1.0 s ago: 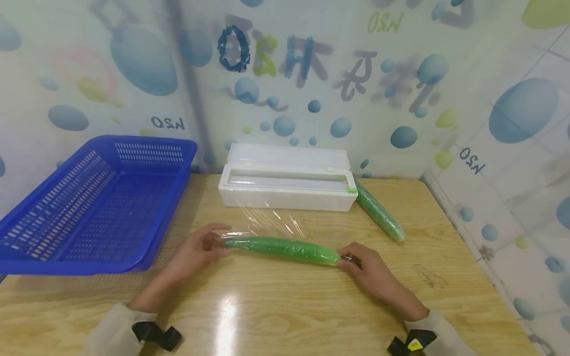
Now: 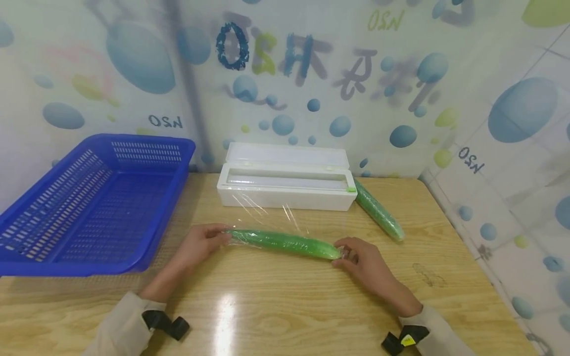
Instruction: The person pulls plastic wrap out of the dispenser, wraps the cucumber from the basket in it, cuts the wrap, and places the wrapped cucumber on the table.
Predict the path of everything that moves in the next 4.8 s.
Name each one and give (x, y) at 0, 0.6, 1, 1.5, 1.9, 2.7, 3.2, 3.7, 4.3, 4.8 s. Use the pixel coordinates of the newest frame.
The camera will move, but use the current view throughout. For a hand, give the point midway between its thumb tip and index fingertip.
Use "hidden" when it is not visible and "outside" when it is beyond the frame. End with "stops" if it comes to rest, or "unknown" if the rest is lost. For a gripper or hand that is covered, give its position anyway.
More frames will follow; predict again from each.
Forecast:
green cucumber in plastic wrap: (285, 242) (284, 238) (284, 237) (285, 236) (287, 234) (288, 224) (289, 220) (289, 215) stops
left hand: (226, 232) (218, 224) (228, 227) (227, 227) (228, 225) (229, 218) (230, 213) (232, 212) (230, 213) (234, 207)
right hand: (329, 255) (331, 249) (331, 247) (330, 245) (331, 239) (329, 225) (330, 221) (332, 218) (331, 214) (329, 212)

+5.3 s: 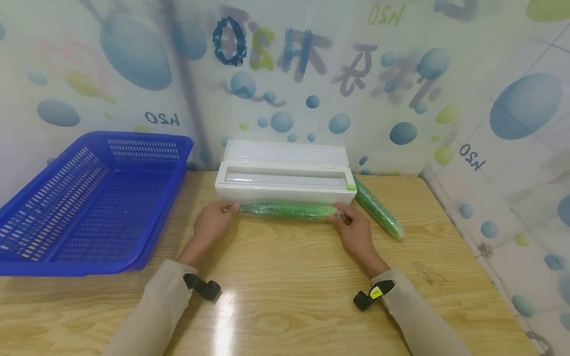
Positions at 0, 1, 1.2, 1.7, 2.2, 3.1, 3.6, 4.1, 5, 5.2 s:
left hand: (230, 205) (232, 211) (232, 211) (232, 212) (230, 212) (328, 179) (346, 187) (346, 188) (341, 188) (341, 187)
right hand: (327, 212) (327, 212) (326, 212) (332, 207) (345, 189) stops

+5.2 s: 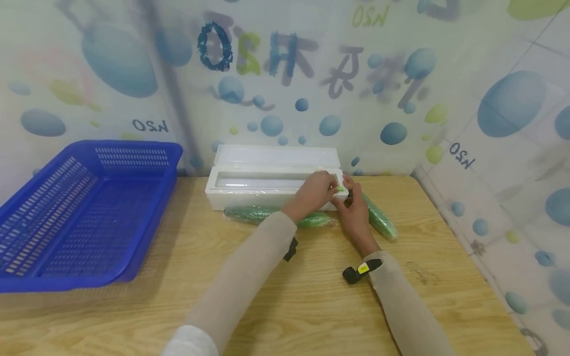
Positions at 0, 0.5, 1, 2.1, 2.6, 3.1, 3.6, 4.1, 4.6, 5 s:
small green slide cutter: (340, 188) (336, 189) (333, 189) (318, 188) (310, 188) (302, 187) (293, 188) (287, 188) (286, 188) (281, 188)
left hand: (332, 189) (328, 190) (325, 189) (310, 189) (303, 189) (295, 189) (286, 189) (280, 189) (278, 189) (275, 189)

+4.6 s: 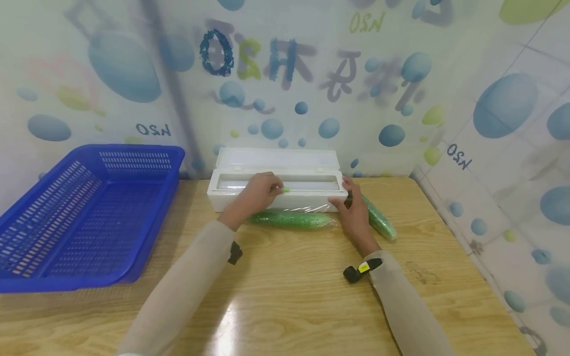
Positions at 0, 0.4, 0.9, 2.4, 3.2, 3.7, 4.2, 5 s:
small green slide cutter: (286, 189) (282, 189) (276, 189) (254, 188) (248, 189) (245, 188) (241, 188) (233, 188)
left hand: (278, 190) (275, 190) (269, 190) (247, 190) (239, 189) (237, 189) (230, 189) (223, 188)

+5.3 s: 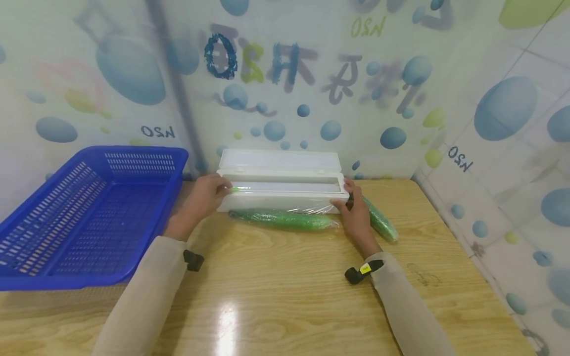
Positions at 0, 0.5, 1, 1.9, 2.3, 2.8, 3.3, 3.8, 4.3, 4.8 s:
small green slide cutter: (234, 189) (231, 188) (227, 188) (225, 189) (224, 188) (221, 188) (217, 188) stops
left hand: (224, 189) (221, 188) (217, 188) (215, 188) (214, 187) (210, 187) (206, 187) (232, 204) (246, 220) (251, 218)

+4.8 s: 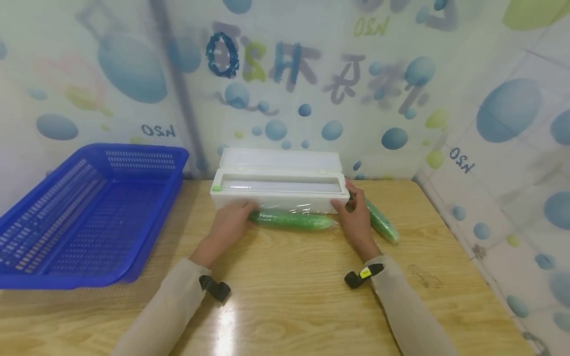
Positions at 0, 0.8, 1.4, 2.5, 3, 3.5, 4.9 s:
green cucumber in plastic wrap: (281, 220) (282, 227) (281, 242) stops
left hand: (251, 217) (251, 227) (247, 245) (221, 247) (223, 247) (223, 247) (224, 243)
right hand: (335, 191) (338, 192) (331, 221) (330, 242) stops

